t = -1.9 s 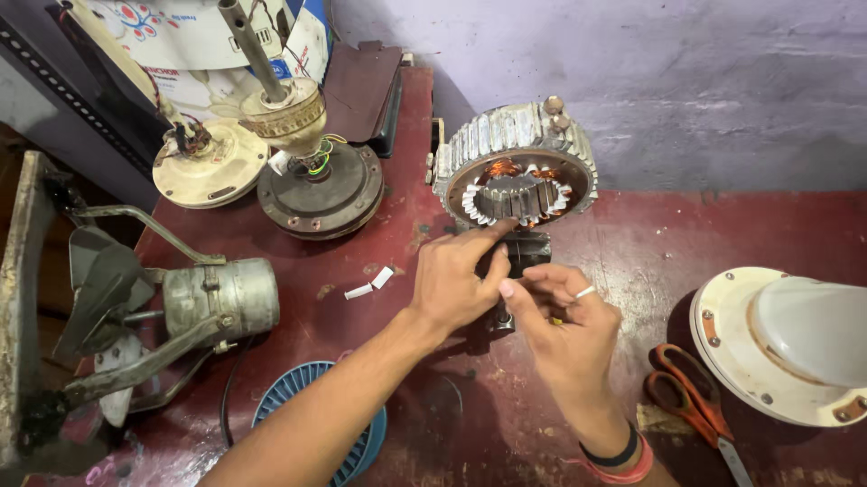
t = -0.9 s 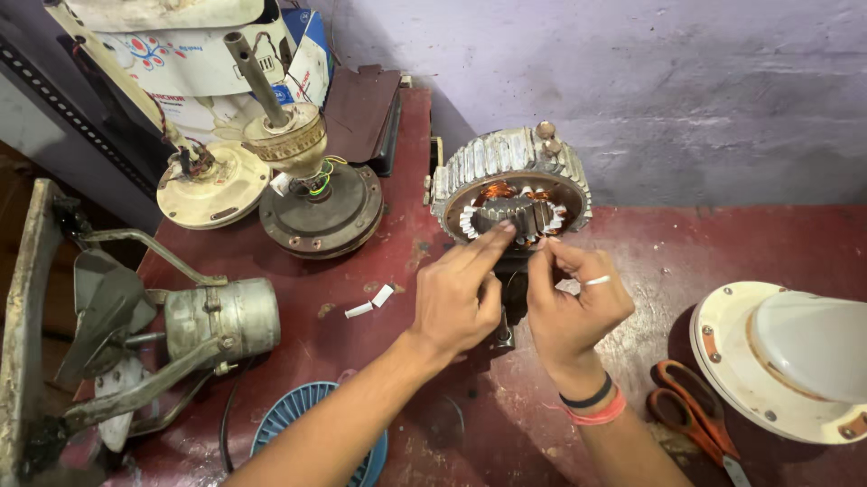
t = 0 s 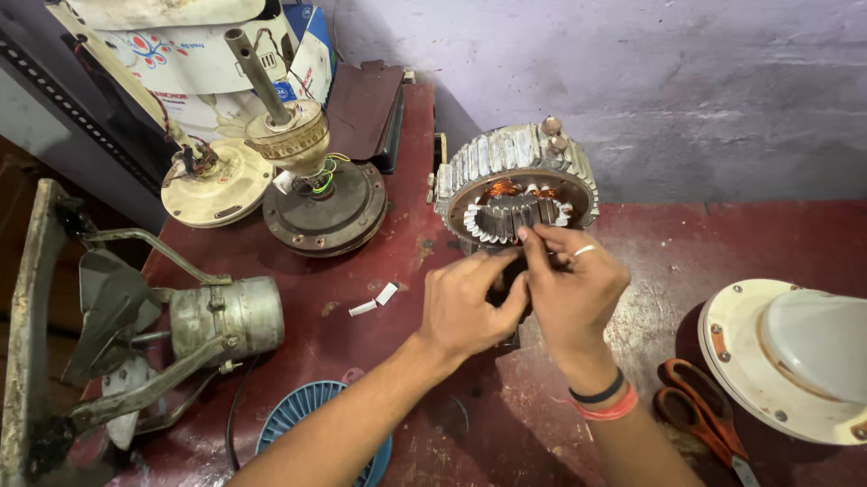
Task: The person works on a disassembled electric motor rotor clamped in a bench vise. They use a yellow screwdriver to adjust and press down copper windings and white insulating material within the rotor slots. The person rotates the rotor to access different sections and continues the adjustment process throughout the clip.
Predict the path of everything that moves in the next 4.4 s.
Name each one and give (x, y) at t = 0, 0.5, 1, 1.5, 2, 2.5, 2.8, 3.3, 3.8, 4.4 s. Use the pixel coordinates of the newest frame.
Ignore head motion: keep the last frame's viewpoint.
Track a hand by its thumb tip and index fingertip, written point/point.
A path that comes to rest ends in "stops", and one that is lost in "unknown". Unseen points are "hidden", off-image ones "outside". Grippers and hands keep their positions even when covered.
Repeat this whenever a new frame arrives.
left hand: (521, 275)/(515, 251) (517, 261)/(512, 247) (515, 254)/(508, 242) (518, 257)/(512, 243) (516, 266)/(520, 244) (514, 267)/(520, 251) (512, 268)/(517, 255) (523, 277)/(538, 251) (523, 294)/(544, 272) (526, 300)/(546, 286)
right hand: (525, 229)/(539, 224) (607, 206)/(655, 147) (588, 233)/(548, 162) (602, 234)/(543, 150) (641, 164)/(544, 147) (634, 159)/(543, 160) (636, 177)/(551, 158) (638, 184)/(558, 165) (603, 233)/(556, 195) (533, 247)/(543, 197)

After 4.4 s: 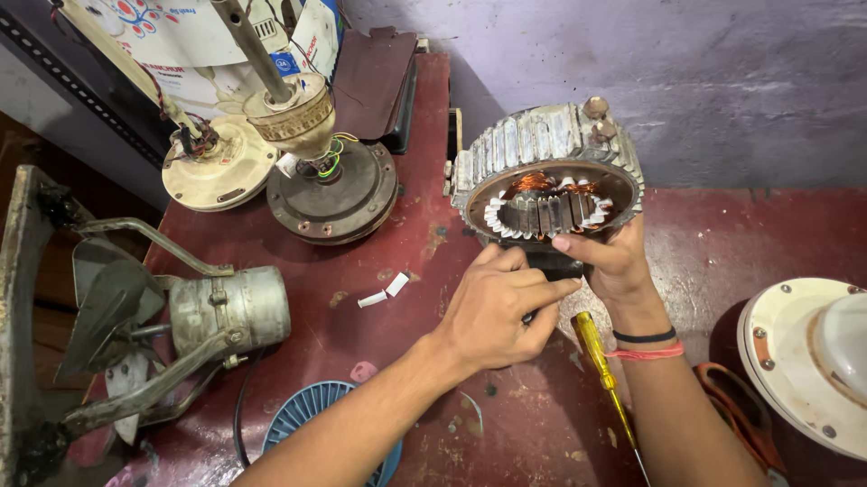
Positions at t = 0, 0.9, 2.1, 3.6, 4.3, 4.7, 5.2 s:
left hand: (550, 303)/(574, 288) (553, 302)/(573, 287) (555, 302)/(570, 289) (531, 282)/(542, 247) (525, 277)/(543, 251) (524, 280)/(546, 251) (531, 282)/(549, 257)
right hand: (559, 242)/(572, 185) (567, 241)/(591, 160) (569, 242)/(601, 145) (564, 248)/(571, 189) (562, 248)/(566, 182) (564, 248)/(564, 188) (592, 257)/(602, 244)

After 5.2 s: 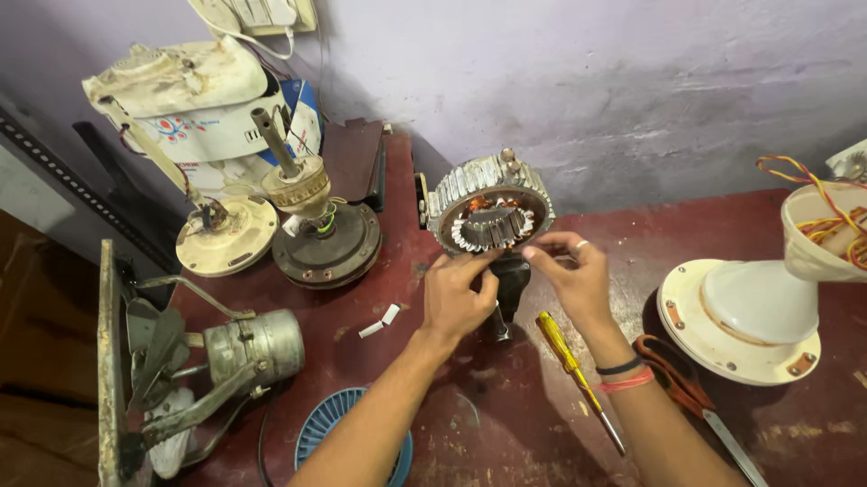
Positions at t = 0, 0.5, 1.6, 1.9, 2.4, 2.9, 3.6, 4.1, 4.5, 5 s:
blue spool of copper wire: (352, 440) (352, 440) (352, 440) (352, 440) (352, 440) (352, 440) (424, 361) (402, 363) (357, 446) (319, 410)
left hand: (489, 271)/(498, 251) (498, 273)/(503, 252) (531, 288)/(529, 270) (526, 283)/(526, 271) (504, 281)/(515, 261) outside/(368, 383) (424, 425)/(362, 324) (314, 407)/(367, 356) (258, 447)/(335, 344) (242, 421)/(260, 339)
right hand: (530, 252)/(537, 243) (525, 255)/(529, 259) (549, 351)/(549, 341) (554, 306)/(553, 304) (551, 323)/(561, 303) (550, 440)/(547, 429) (470, 415)/(494, 314) (446, 435)/(472, 317) (498, 370)/(491, 376) (702, 300)/(696, 322)

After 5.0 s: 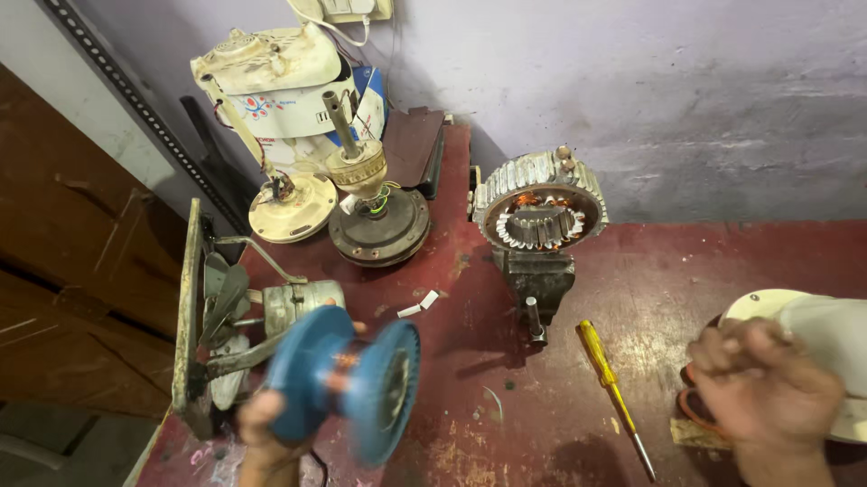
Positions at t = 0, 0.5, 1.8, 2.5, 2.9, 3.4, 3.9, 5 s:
blue spool of copper wire: (345, 383) (298, 343) (361, 438) stops
left hand: (273, 378)/(299, 308) (214, 367)/(263, 308) (494, 313)/(493, 280) (551, 300)/(568, 275) (550, 282)/(544, 253) (536, 279)/(538, 254) (534, 276)/(539, 253) (482, 174)/(519, 188)
right hand: (768, 336)/(756, 360) (775, 367)/(778, 398) (646, 315)/(652, 318) (569, 312)/(575, 307) (559, 254)/(568, 248) (544, 233)/(554, 226) (555, 273)/(559, 265) (536, 222)/(544, 221)

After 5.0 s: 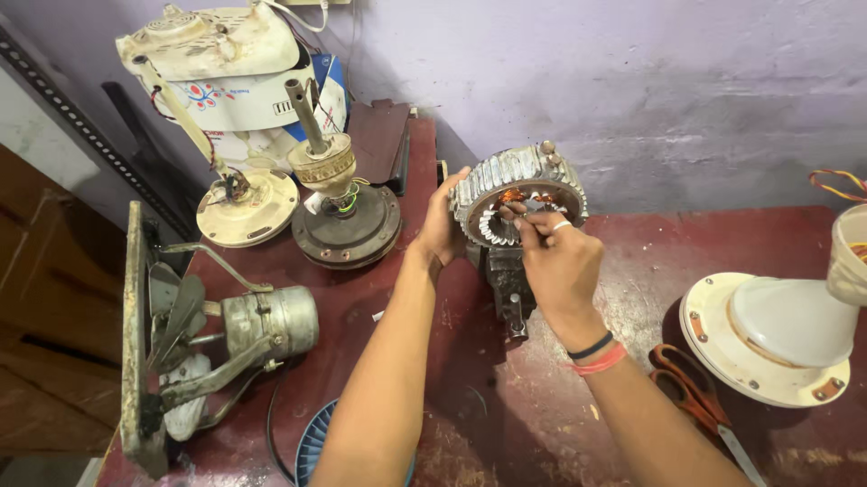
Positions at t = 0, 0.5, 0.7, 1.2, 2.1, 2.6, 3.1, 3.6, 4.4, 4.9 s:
left hand: (462, 169)/(500, 183) (464, 176)/(498, 181) (463, 174)/(493, 175) (453, 166)/(512, 183) (446, 176)/(489, 180) (462, 177)/(498, 178) (461, 177)/(498, 177) (463, 175)/(495, 176) (468, 184)/(493, 184) (463, 173)/(497, 174)
right hand: (522, 218)/(530, 216) (529, 257)/(538, 249) (536, 266)/(545, 260) (539, 252)/(545, 248) (545, 252)/(549, 252) (544, 260)/(550, 259) (541, 253)/(547, 251) (546, 257)/(549, 257) (549, 270)/(553, 268) (546, 241)/(608, 202)

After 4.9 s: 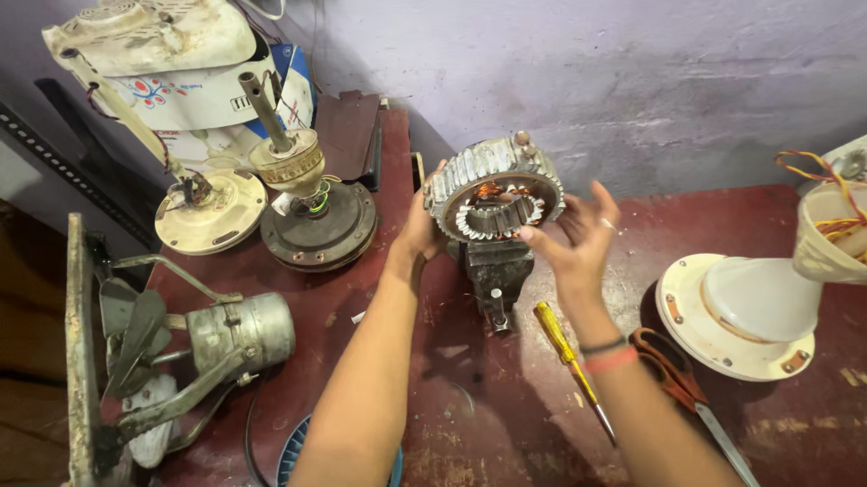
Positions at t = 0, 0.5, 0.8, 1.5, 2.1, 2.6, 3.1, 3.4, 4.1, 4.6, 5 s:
left hand: (439, 164)/(474, 164) (433, 165)/(473, 171) (431, 164)/(472, 169) (482, 245)/(477, 204) (532, 282)/(518, 271) (526, 282)/(517, 273) (520, 270)/(514, 246) (515, 268)/(509, 243) (508, 271)/(510, 244) stops
right hand: (527, 232)/(587, 189) (515, 243)/(515, 199) (516, 244)/(515, 202) (552, 254)/(576, 233) (525, 237)/(528, 180) (524, 240)/(527, 192) (513, 238)/(519, 203) (520, 242)/(521, 198) (520, 240)/(521, 201) (522, 241)/(521, 200) (532, 245)/(553, 233)

